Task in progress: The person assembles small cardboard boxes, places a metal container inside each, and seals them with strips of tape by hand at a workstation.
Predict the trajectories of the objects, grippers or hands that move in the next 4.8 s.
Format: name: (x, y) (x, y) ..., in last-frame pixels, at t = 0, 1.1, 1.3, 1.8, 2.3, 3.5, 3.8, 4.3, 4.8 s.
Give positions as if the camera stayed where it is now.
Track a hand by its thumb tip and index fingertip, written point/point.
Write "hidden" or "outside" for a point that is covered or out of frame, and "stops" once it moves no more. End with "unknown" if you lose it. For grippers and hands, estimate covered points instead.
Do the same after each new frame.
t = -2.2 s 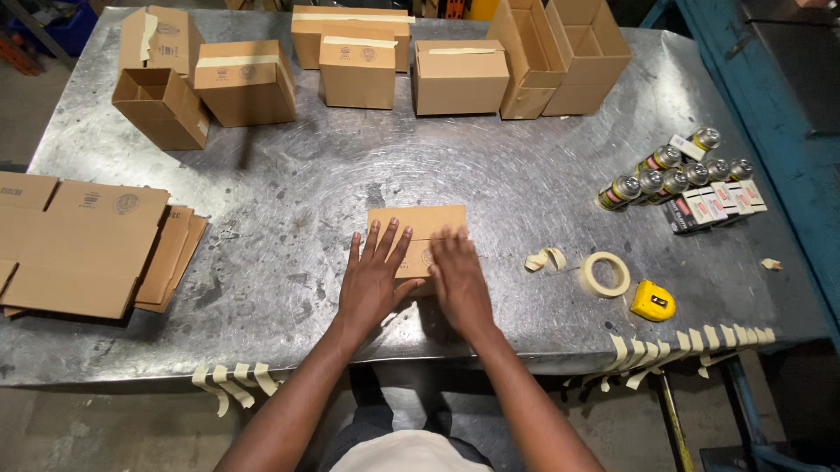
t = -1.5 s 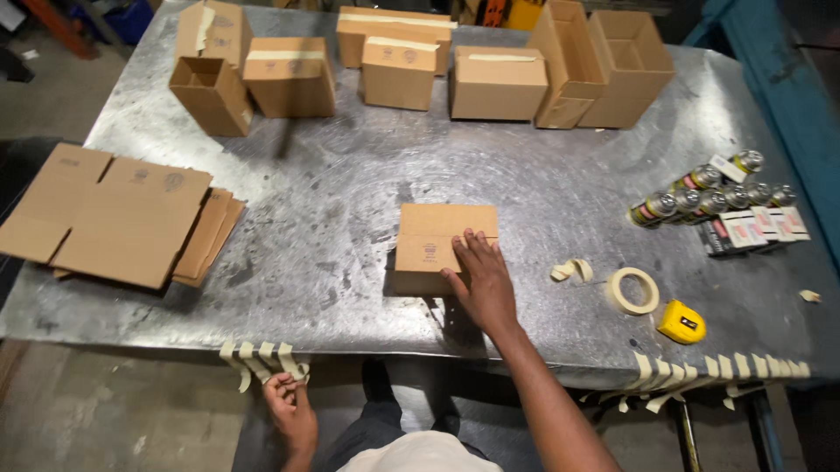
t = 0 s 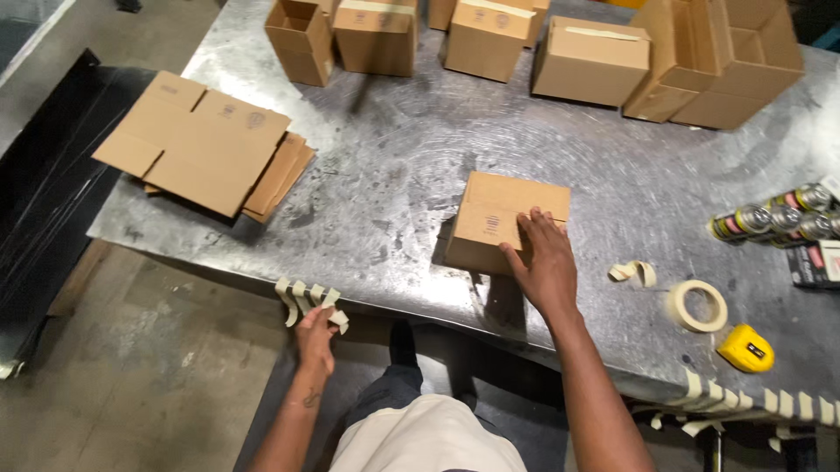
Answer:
masking tape strip: (333, 311) (514, 207) (516, 206) (521, 204) (524, 206) (515, 206) stops
left hand: (334, 306)/(333, 302) (507, 217)/(513, 189) (503, 220)/(515, 193) (507, 220)/(521, 197) (509, 228)/(526, 206) (487, 208)/(492, 212) (489, 206)/(489, 212) stops
right hand: (502, 245)/(523, 214) (522, 237)/(525, 216) (537, 227)/(529, 203) (524, 215)/(528, 191) (533, 209)/(531, 211) (533, 215)/(535, 214) (536, 214)/(536, 215) (532, 215)/(535, 217) (528, 217)/(535, 219)

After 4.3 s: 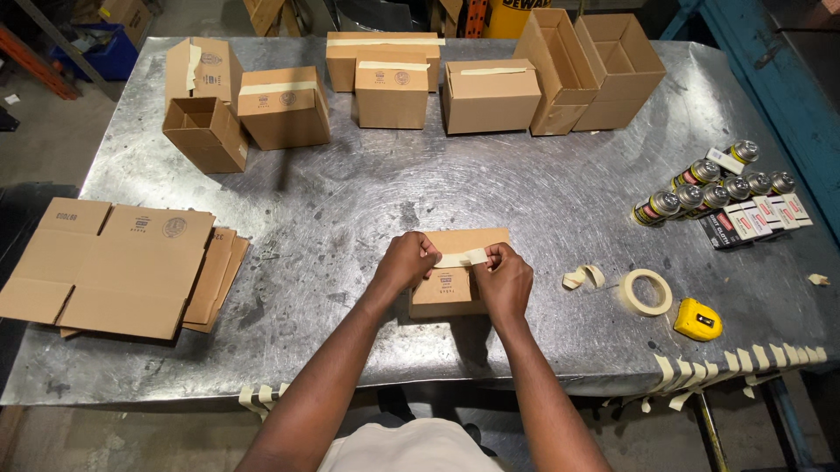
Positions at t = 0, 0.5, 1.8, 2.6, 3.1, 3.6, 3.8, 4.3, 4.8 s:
left hand: (433, 260)/(435, 263) (432, 261)/(434, 263) (436, 264)/(435, 259) (422, 260)/(413, 247) (459, 260)/(419, 240) (422, 259)/(408, 244) (412, 254)/(407, 247) (422, 251)/(405, 248) (399, 251)/(408, 247)
right hand: (478, 259)/(481, 260) (475, 261)/(482, 261) (477, 270)/(485, 261) (496, 257)/(514, 250) (505, 254)/(519, 250) (508, 254)/(511, 257) (513, 252)/(511, 259) (499, 252)/(508, 260) (517, 245)/(508, 243)

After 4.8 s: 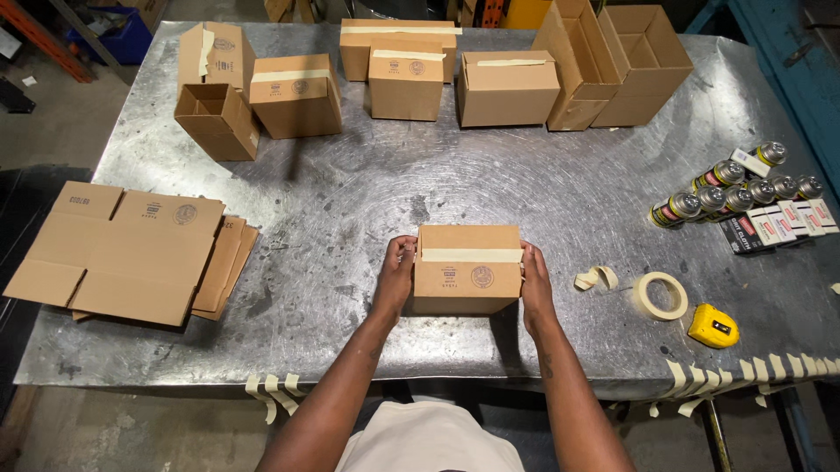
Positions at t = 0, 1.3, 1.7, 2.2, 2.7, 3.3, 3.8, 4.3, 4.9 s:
metal can with yellow label: (675, 208) (675, 208) (675, 208) (675, 208) (675, 208) (672, 206) (656, 208) (522, 230) (449, 282)
left hand: (408, 246)/(417, 243) (401, 271)/(409, 271) (408, 274)/(409, 274) (378, 296)/(381, 290) (413, 321)/(411, 319) (404, 304)/(400, 308) (441, 274)/(434, 264) (436, 279)/(444, 262) (438, 289)/(438, 265)
right hand: (528, 245)/(519, 242) (523, 277)/(512, 269) (525, 285)/(512, 277) (546, 325)/(539, 317) (634, 306)/(651, 301) (657, 212)/(691, 189) (647, 209)/(675, 192) (526, 246)/(543, 198) (462, 290)/(447, 261)

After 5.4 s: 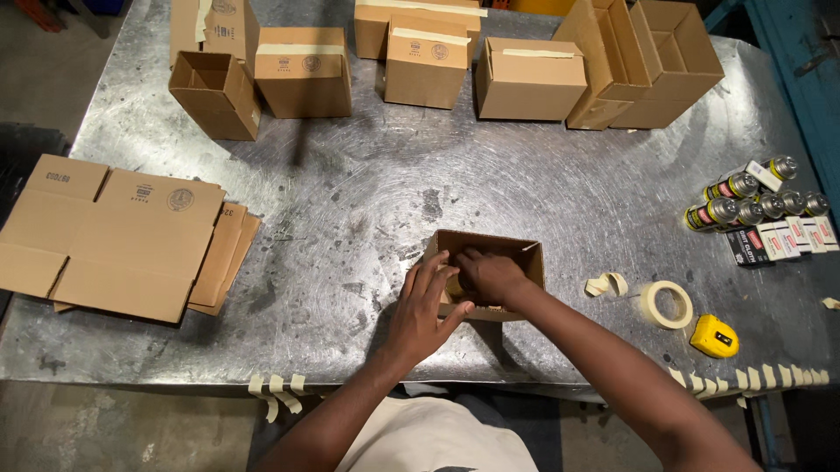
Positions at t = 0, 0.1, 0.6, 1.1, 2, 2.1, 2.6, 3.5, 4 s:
masking tape strip: (297, 384) (297, 384) (297, 384) (297, 384) (297, 384) (297, 384) (297, 384) (297, 382) (315, 386)
metal can with yellow label: (462, 279) (466, 279) (469, 287) (481, 281) (481, 281) hidden hidden hidden hidden
left hand: (467, 299)/(458, 272) (473, 304)/(455, 268) (467, 307)/(450, 275) (456, 301)/(464, 274) (465, 288)/(446, 233) (460, 283)/(451, 249) (441, 305)/(446, 272) (314, 386)/(302, 389) (316, 388)/(318, 394)
right hand: (476, 285)/(458, 256) (476, 288)/(474, 260) (533, 269)/(524, 251) (497, 280)/(491, 246) (509, 280)/(537, 239) (507, 283)/(516, 255) (494, 297)/(496, 281) stops

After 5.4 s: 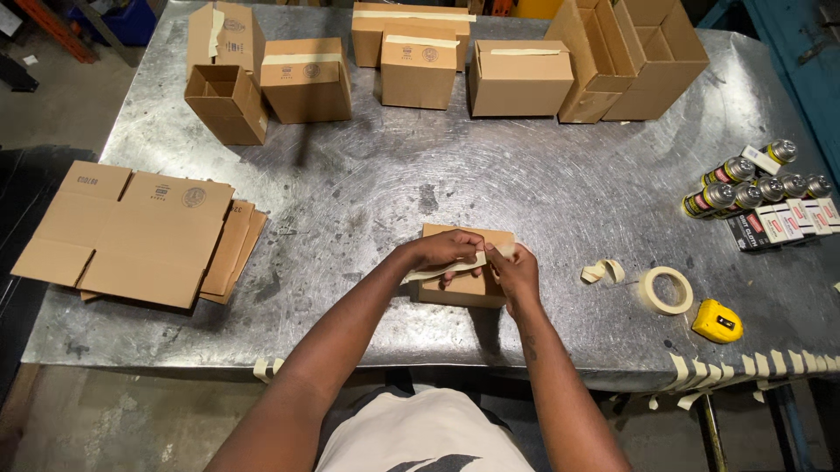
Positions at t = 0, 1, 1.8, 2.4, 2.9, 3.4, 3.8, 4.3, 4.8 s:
masking tape strip: (458, 265) (469, 250) stops
left hand: (475, 263)/(483, 263) (442, 253)/(440, 253) (440, 253)/(436, 250) (445, 256)/(434, 250) (444, 260)/(427, 250) (451, 263)/(430, 250) (449, 262)/(428, 248) (444, 261)/(422, 250) (422, 250)/(420, 253)
right hand: (482, 244)/(493, 250) (504, 253)/(513, 255) (496, 257)/(510, 259) (488, 259)/(508, 260) (488, 267)/(517, 253) (486, 265)/(512, 250) (460, 261)/(517, 241) (494, 261)/(543, 251) (523, 261)/(538, 263)

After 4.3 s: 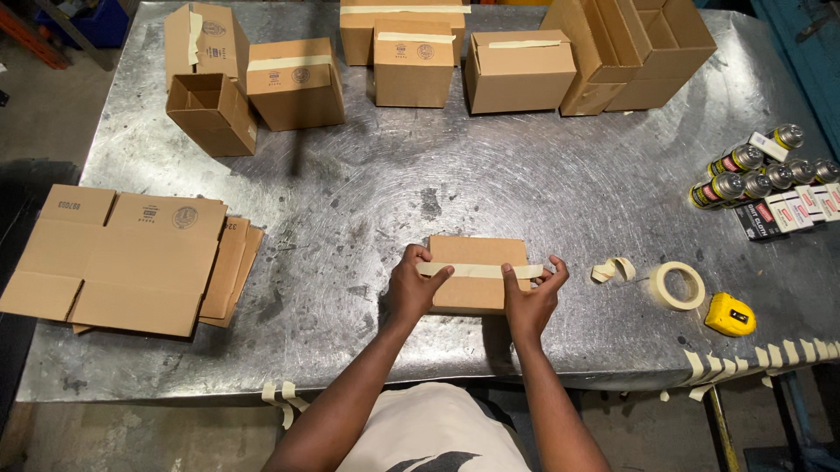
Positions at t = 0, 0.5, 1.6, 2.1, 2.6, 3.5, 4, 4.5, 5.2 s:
small cardboard box: (476, 274) (476, 274) (477, 278) (476, 271) (459, 200) (415, 89) (415, 76) (416, 66) (407, 75)
masking tape strip: (480, 270) (478, 270) (478, 272) (479, 264) (459, 189) (414, 74) (414, 60) (415, 50) (407, 54)
left hand: (453, 273)/(429, 263) (429, 263)/(426, 265) (420, 269)/(422, 260) (420, 280)/(425, 271) (413, 223)/(407, 208) (379, 102)/(372, 94) (380, 87)/(374, 79) (379, 96)/(369, 94) (166, 292)/(111, 327)
right hand: (505, 270)/(555, 259) (534, 268)/(549, 269) (523, 268)/(528, 267) (526, 277)/(527, 270) (495, 216)/(506, 204) (442, 105)/(456, 90) (444, 88)/(457, 75) (442, 86)/(462, 79) (431, 252)/(429, 242)

